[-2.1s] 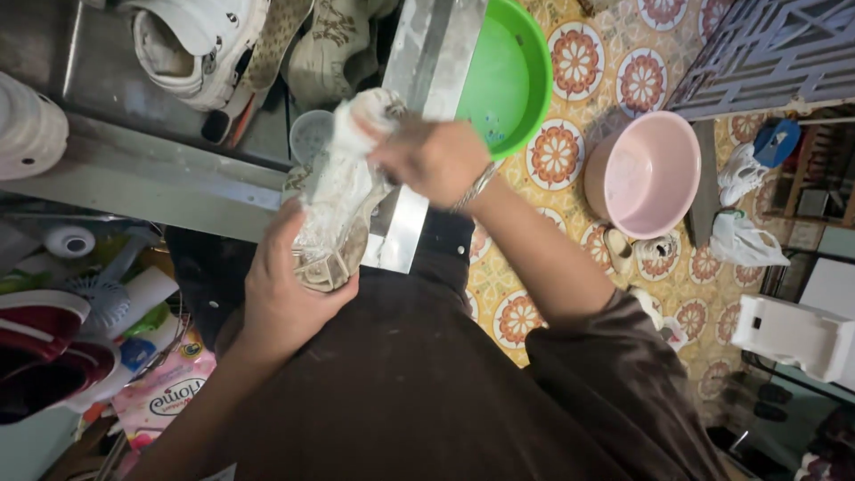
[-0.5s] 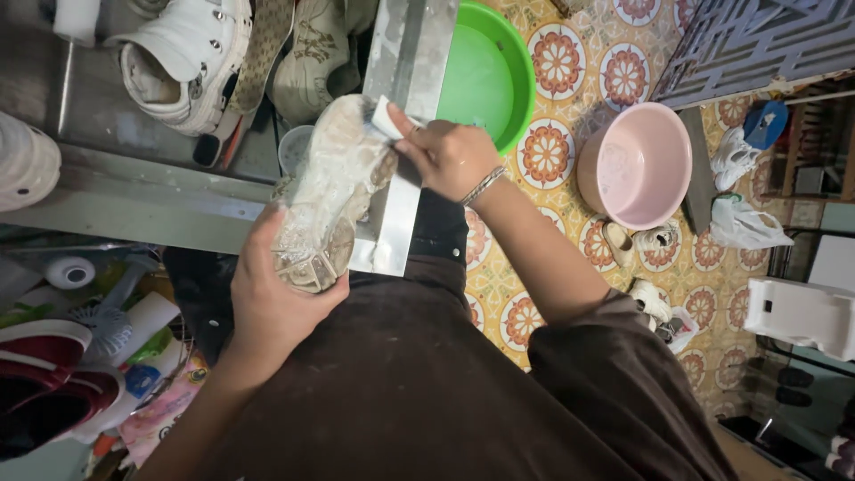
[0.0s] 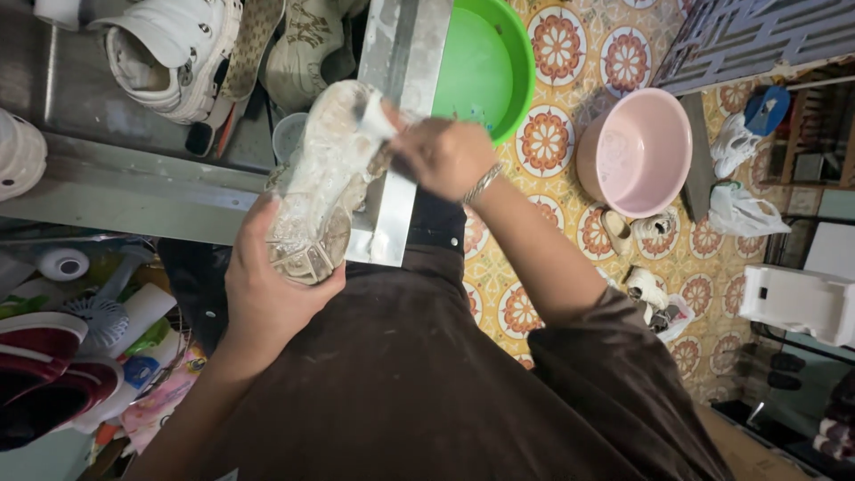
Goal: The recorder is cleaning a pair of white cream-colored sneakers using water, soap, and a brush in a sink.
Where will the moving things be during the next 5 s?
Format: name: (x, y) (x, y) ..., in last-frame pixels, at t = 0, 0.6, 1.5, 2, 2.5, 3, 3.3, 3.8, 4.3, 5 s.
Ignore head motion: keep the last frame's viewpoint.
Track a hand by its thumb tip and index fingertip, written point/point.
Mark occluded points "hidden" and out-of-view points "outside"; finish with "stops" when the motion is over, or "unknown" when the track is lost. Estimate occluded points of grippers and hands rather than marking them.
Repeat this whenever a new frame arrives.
cream sneaker with soapy sole: (325, 183) (325, 179) (325, 180) (321, 171) (323, 159) (323, 153) (319, 156) (189, 145) (157, 144) (235, 143)
white scrub brush with blue bristles: (378, 118) (394, 116) (384, 140) (400, 114) (350, 187) (330, 233) (328, 224) hidden hidden (291, 160)
left hand: (340, 259)/(273, 199) (336, 256)/(270, 194) (334, 253)/(270, 192) (334, 247)/(268, 185) (337, 236)/(265, 174) (340, 239)/(266, 172) (329, 241)/(257, 176) (235, 217)/(121, 182) (218, 220)/(87, 178) (278, 208)/(185, 148)
right hand: (384, 166)/(372, 135) (391, 169)/(398, 163) (399, 168)/(397, 152) (399, 158)/(401, 149) (367, 218)/(348, 183) (369, 226)/(336, 202) (371, 223)/(348, 202) (341, 134)/(328, 118) (322, 135)/(323, 131) (341, 185)/(302, 143)

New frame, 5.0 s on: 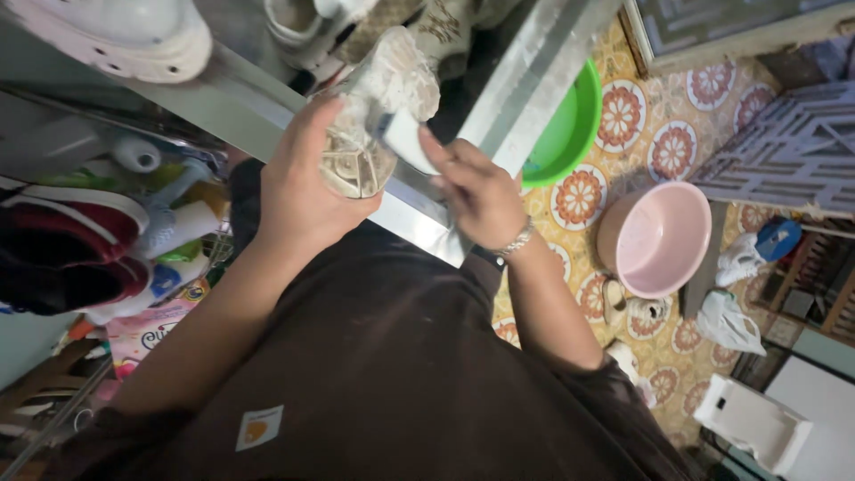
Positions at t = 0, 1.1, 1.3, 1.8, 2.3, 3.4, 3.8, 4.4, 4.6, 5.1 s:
cream sneaker with soapy sole: (374, 110) (395, 132) (393, 135) (379, 147) (385, 143) (385, 141) (382, 154) (387, 149) (389, 135) (391, 140)
white scrub brush with blue bristles: (407, 142) (382, 197) (390, 170) (405, 127) (369, 165) (348, 189) (416, 121) (411, 118) (379, 149) (351, 191)
left hand: (380, 181)/(334, 99) (394, 190)/(370, 112) (394, 197)/(360, 109) (390, 201)/(364, 116) (394, 196)/(364, 122) (394, 192)/(360, 126) (402, 203)/(361, 141) (399, 195)/(357, 145) (398, 191)/(354, 142) (400, 201)/(359, 128)
right hand: (440, 180)/(427, 130) (408, 212)/(403, 175) (413, 198)/(410, 159) (415, 188)/(404, 167) (397, 202)/(379, 168) (387, 200)/(372, 174) (417, 177)/(414, 159) (414, 176)/(407, 172) (396, 197)/(388, 171) (391, 211)/(386, 187)

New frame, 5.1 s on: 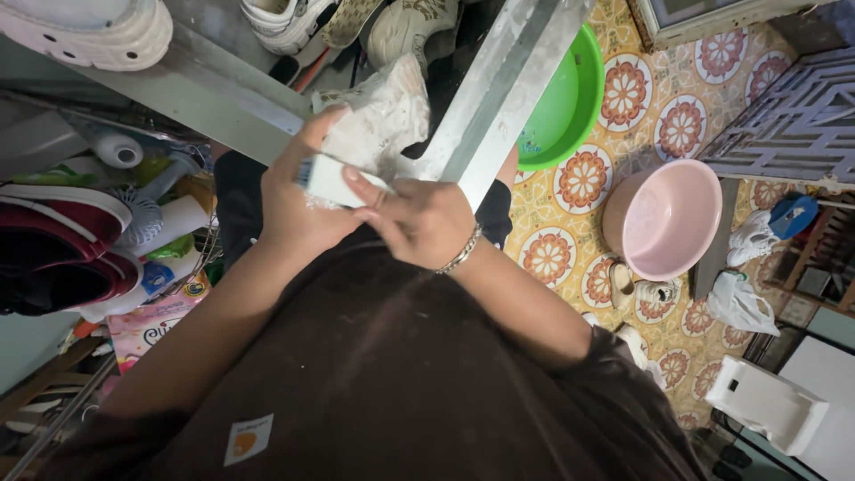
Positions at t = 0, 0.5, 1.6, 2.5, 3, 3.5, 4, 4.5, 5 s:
cream sneaker with soapy sole: (371, 127) (384, 117) (386, 120) (352, 131) (336, 125) (385, 78) (431, 91) (433, 77) (425, 83)
white scrub brush with blue bristles: (333, 182) (405, 175) (413, 177) (368, 196) (426, 106) (430, 126) (460, 106) (440, 121) (431, 114)
left hand: (385, 191)/(337, 114) (403, 178)/(379, 116) (399, 179)/(378, 109) (363, 195)/(341, 91) (328, 200)/(326, 57) (380, 135)/outside outside outside outside
right hand: (376, 201)/(369, 176) (426, 209)/(429, 186) (431, 207)/(434, 177) (399, 202)/(387, 173) (430, 155)/(433, 109) (428, 177)/(441, 127) (450, 160)/(467, 107) (444, 169)/(462, 118) (441, 162)/(458, 115)

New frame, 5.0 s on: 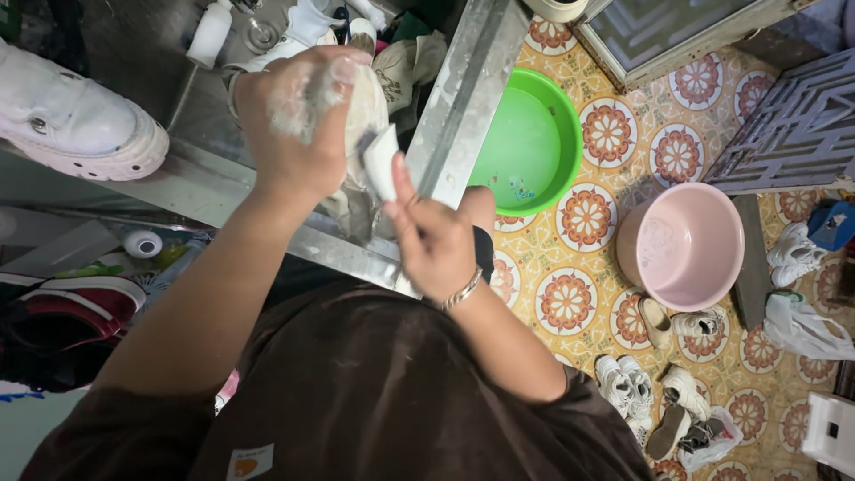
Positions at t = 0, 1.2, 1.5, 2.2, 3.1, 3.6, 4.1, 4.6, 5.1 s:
cream sneaker with soapy sole: (355, 140) (363, 151) (362, 154) (339, 135) (317, 152) (283, 208) (279, 244) (302, 255) (286, 249)
white scrub brush with blue bristles: (379, 163) (427, 111) (424, 117) (379, 142) (375, 201) (382, 204) (347, 200) (376, 188) (360, 232)
left hand: (350, 71)/(366, 65) (361, 104)/(381, 84) (357, 109)/(374, 87) (339, 83)/(308, 52) (301, 124)/(284, 84) (309, 225)/(261, 187) (313, 292)/(279, 254) (323, 311)/(301, 280) (323, 288)/(285, 261)
right hand: (395, 201)/(402, 160) (428, 172)/(427, 129) (425, 167)/(428, 131) (387, 187)/(394, 149) (394, 233)/(394, 201) (397, 235)/(393, 211) (375, 235)/(372, 197) (388, 229)/(385, 191) (384, 258)/(380, 239)

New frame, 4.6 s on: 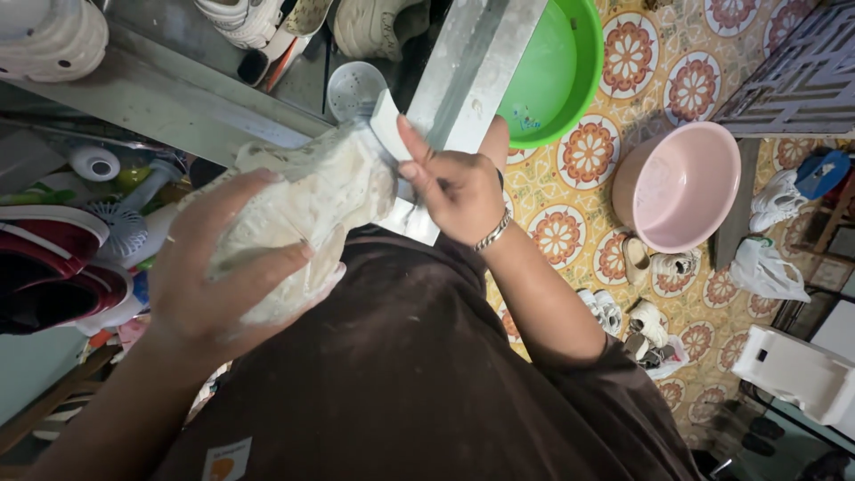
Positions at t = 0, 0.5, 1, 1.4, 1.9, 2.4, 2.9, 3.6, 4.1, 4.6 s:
cream sneaker with soapy sole: (301, 214) (281, 206) (277, 206) (278, 208) (308, 155) (296, 84) (198, 67) (223, 63) (297, 52) (300, 38)
white scrub brush with blue bristles: (387, 128) (364, 181) (390, 172) (363, 178) (452, 58) outside outside (408, 7) (354, 1) (371, 1)
left hand: (326, 281)/(301, 246) (327, 254)/(282, 224) (310, 256)/(249, 230) (310, 259)/(257, 240) (330, 244)/(266, 254) (314, 149)/outside (241, 118)/outside (279, 110)/outside (351, 95)/outside (353, 94)/outside
right hand: (398, 181)/(397, 133) (392, 214)/(387, 191) (414, 203)/(411, 190) (397, 207)/(391, 184) (457, 96)/(413, 105) (340, 120)/(380, 12) (376, 108)/(376, 107) (431, 79)/(429, 20) (374, 87)/outside (377, 104)/(366, 19)

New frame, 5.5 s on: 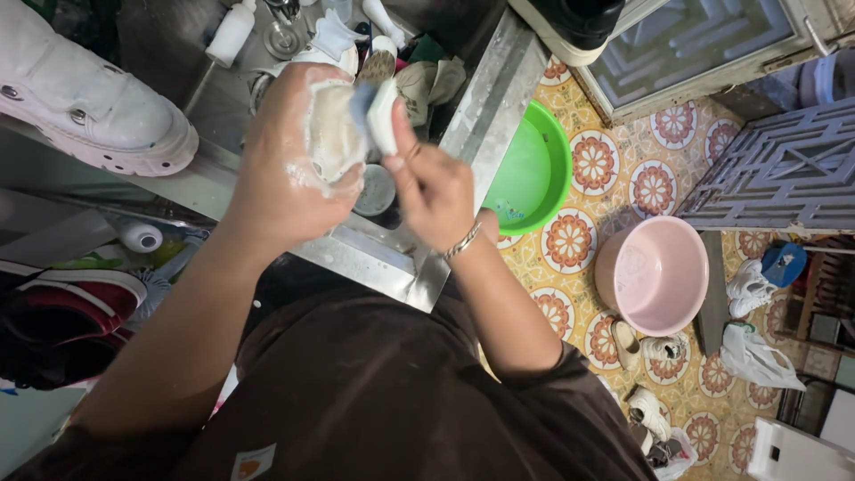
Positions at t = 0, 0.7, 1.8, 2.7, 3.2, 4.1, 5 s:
cream sneaker with soapy sole: (334, 134) (331, 133) (333, 148) (336, 144) (332, 143) (344, 148) (372, 163)
white scrub brush with blue bristles: (379, 116) (372, 100) (370, 165) (346, 175) (378, 131) (401, 99) (431, 111)
left hand: (363, 162)/(337, 91) (357, 156)/(330, 88) (342, 118)/(341, 94) (322, 100)/(339, 87) (304, 87)/(337, 79) (333, 104)/(358, 96) (418, 191)/(408, 121)
right hand: (380, 174)/(382, 126) (385, 156)/(386, 116) (378, 195)/(383, 150) (376, 198)/(374, 170) (384, 186)/(385, 152) (398, 159)/(401, 111) (438, 175)/(429, 130)

